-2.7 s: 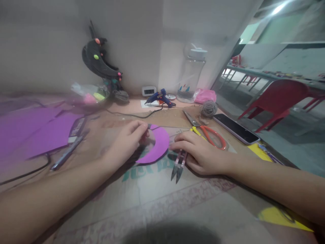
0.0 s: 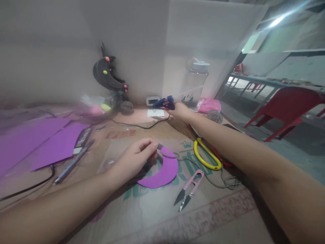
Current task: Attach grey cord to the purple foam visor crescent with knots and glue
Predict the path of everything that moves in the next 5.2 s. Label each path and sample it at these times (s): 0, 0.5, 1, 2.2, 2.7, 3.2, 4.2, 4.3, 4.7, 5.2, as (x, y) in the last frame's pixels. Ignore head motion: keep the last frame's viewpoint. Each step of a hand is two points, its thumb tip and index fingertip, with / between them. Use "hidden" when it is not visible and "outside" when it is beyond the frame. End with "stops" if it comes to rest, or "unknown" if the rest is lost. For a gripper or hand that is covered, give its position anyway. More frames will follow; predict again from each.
purple foam crescent: (168, 169) (166, 172) (164, 173) (164, 175) (164, 175) (164, 175) (165, 174) (165, 173) (165, 176) (165, 178)
blue hot glue gun: (166, 103) (206, 127) (196, 157) (195, 161) hidden hidden (196, 155) (196, 152) (197, 132) (168, 105)
grey cord: (206, 176) (209, 180) (212, 187) hidden hidden hidden (169, 176) (169, 176) (210, 186) (207, 182)
right hand: (166, 111)/(167, 108) (194, 133)/(191, 131) (189, 159)/(190, 156) (186, 163)/(193, 161) unknown

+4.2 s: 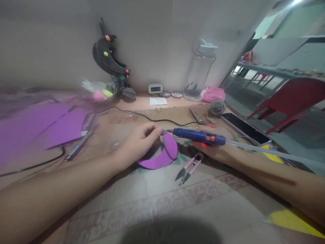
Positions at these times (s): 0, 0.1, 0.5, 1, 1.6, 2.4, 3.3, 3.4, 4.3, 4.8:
purple foam crescent: (168, 155) (168, 154) (168, 157) (168, 158) (169, 152) (166, 147) (167, 156) (167, 156) (168, 157) (169, 160)
blue hot glue gun: (199, 137) (199, 134) (202, 115) (172, 92) (170, 96) stops
grey cord: (172, 157) (172, 156) (210, 165) (207, 161) (208, 161) (176, 153) (182, 125) (184, 120) (171, 135) (171, 138)
right hand: (189, 142)/(194, 140) (190, 140)/(193, 137) (197, 121)/(193, 117) (173, 94)/(173, 92) (175, 102)/(177, 95) (179, 145)/(184, 154) (186, 122)/(186, 127) (187, 117)/(187, 123) (175, 136)/(173, 134) (175, 134)/(174, 136)

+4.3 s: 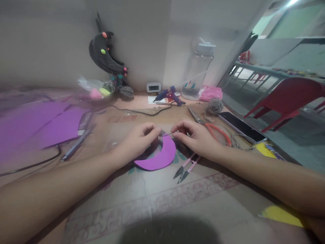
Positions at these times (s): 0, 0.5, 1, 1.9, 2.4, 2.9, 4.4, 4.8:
purple foam crescent: (166, 155) (168, 158) (169, 161) (173, 163) (173, 164) (173, 165) (176, 149) (173, 149)
grey cord: (169, 134) (169, 136) (170, 137) (167, 138) (168, 137) (168, 137) (167, 126) (168, 124)
left hand: (162, 129)/(158, 140) (164, 132)/(159, 143) (165, 134)/(160, 145) (163, 129)/(164, 144) (165, 135)/(167, 134) (164, 134)/(166, 134) (159, 126)/(160, 126) (159, 124)/(159, 124)
right hand: (173, 134)/(172, 132) (174, 133)/(173, 134) (173, 133)/(173, 134) (172, 135)/(169, 137) (172, 132)/(170, 135) (172, 135)/(172, 137) (178, 124)/(175, 120) (172, 133)/(180, 143)

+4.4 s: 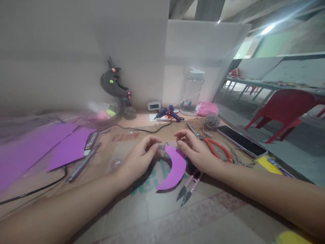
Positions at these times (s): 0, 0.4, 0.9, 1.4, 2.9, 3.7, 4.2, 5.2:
purple foam crescent: (177, 167) (174, 167) (178, 171) (177, 174) (174, 171) (176, 167) (172, 169) (170, 176)
pink thread snips: (190, 186) (190, 186) (190, 186) (190, 186) (190, 186) (190, 186) (190, 186) (218, 227)
grey cord: (167, 144) (168, 142) (169, 145) (169, 147) (170, 147) (171, 143) (171, 145) (169, 151)
left hand: (159, 144)/(161, 144) (160, 142)/(160, 142) (165, 147)/(162, 153) (166, 151)/(166, 158) (161, 144)/(162, 156) (163, 146)/(164, 155) (161, 144)/(159, 156) (163, 148)/(159, 160)
right hand: (177, 142)/(175, 138) (172, 151)/(180, 160) (173, 150)/(179, 159) (172, 153)/(177, 161) (173, 153)/(177, 161) (175, 148)/(180, 159) (175, 151)/(176, 155) (219, 208)/(210, 216)

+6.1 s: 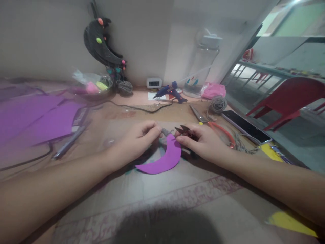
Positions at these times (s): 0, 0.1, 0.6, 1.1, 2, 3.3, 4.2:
purple foam crescent: (171, 157) (171, 156) (172, 151) (171, 152) (169, 153) (167, 160) (165, 163)
pink thread snips: (187, 134) (187, 136) (184, 131) (183, 131) (184, 133) (177, 134) (176, 136)
grey cord: (171, 131) (171, 131) (168, 127) (167, 129) (168, 130) (164, 138) (164, 139)
left hand: (162, 127)/(158, 140) (163, 128)/(158, 141) (164, 132)/(161, 131) (163, 132)/(161, 129) (163, 127)/(165, 136) (163, 131)/(158, 143) (164, 133)/(159, 145)
right hand: (174, 139)/(177, 141) (173, 142)/(179, 147) (173, 137)/(180, 144) (173, 139)/(180, 145) (173, 139)/(179, 146) (178, 139)/(173, 130) (176, 140)/(172, 132)

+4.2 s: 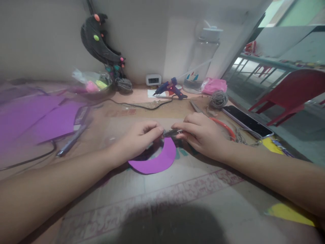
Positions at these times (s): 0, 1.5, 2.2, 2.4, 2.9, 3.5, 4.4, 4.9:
pink thread snips: (176, 132) (176, 132) (177, 132) (177, 132) (176, 132) (182, 120) (179, 130) (178, 130)
grey cord: (164, 135) (163, 134) (164, 134) (163, 134) (164, 133) (173, 131) (165, 133) (164, 134)
right hand: (176, 136)/(173, 128) (176, 136)/(173, 129) (176, 137)/(173, 129) (176, 138)/(172, 129) (176, 136)/(173, 129) (182, 125)/(178, 119) (179, 132)/(174, 127) (179, 134)/(174, 128)

